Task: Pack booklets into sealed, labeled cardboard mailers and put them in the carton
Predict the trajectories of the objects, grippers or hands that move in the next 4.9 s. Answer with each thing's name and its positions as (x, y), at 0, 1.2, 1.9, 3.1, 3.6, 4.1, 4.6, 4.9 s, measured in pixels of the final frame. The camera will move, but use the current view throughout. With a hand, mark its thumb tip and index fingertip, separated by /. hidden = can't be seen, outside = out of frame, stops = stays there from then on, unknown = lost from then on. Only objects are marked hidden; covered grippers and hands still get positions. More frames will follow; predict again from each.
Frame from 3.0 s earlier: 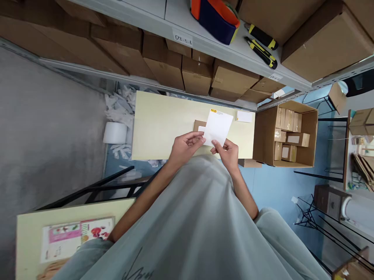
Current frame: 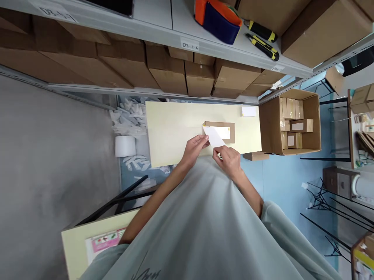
white shipping label: (214, 137) (221, 147) (223, 132) (217, 132) stops
left hand: (210, 136)/(209, 140) (226, 148)/(226, 147) (227, 136)/(225, 139) (219, 136)/(218, 138) stops
right hand: (214, 150)/(212, 154) (227, 155)/(227, 159) (224, 125)/(223, 127) (217, 126)/(216, 125) (219, 126)/(218, 126) (220, 125)/(218, 127) (219, 127)/(218, 125) (224, 131)/(221, 126)

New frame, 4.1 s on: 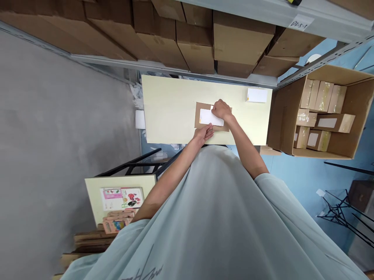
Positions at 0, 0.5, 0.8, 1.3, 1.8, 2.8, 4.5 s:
left hand: (212, 123)/(211, 126) (210, 120)/(212, 127) (210, 121)/(209, 127) (206, 123)/(208, 111) (203, 120)/(208, 110) (205, 122)/(210, 112) unknown
right hand: (215, 109)/(214, 111) (212, 112)/(213, 110) (215, 117)/(214, 110) (214, 124)/(215, 113) (210, 121)/(212, 110) (207, 123)/(209, 111) (221, 130)/(232, 123)

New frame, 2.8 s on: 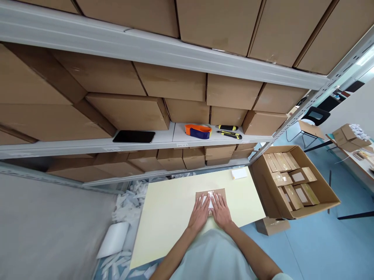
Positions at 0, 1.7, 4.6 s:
white shipping label: (210, 202) (214, 202) (324, 234)
small brown cardboard mailer: (210, 202) (214, 203) (312, 241)
right hand: (211, 209)/(211, 196) (225, 211)/(232, 201) (335, 269)/(336, 261)

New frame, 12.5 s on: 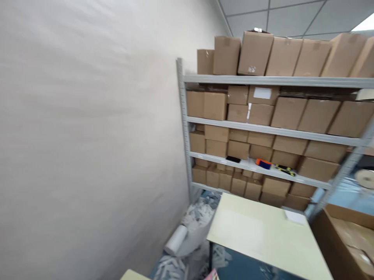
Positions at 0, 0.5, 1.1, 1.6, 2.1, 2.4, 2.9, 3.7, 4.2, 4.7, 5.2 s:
white and pink fruit booklet: hidden (261, 258) (254, 221) stops

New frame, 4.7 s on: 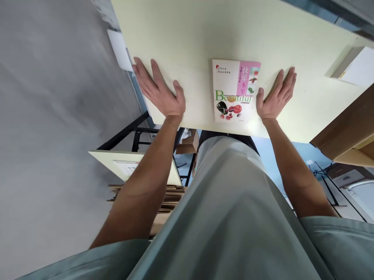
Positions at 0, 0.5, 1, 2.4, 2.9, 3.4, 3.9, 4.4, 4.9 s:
left hand: (173, 86)/(169, 89) (173, 82)/(168, 86) (170, 79)/(173, 78) (180, 77)/(151, 62) (178, 78)/(151, 61) (173, 75)/(156, 63) (177, 77)/(149, 60) (174, 75)/(157, 63) (178, 75)/(147, 58)

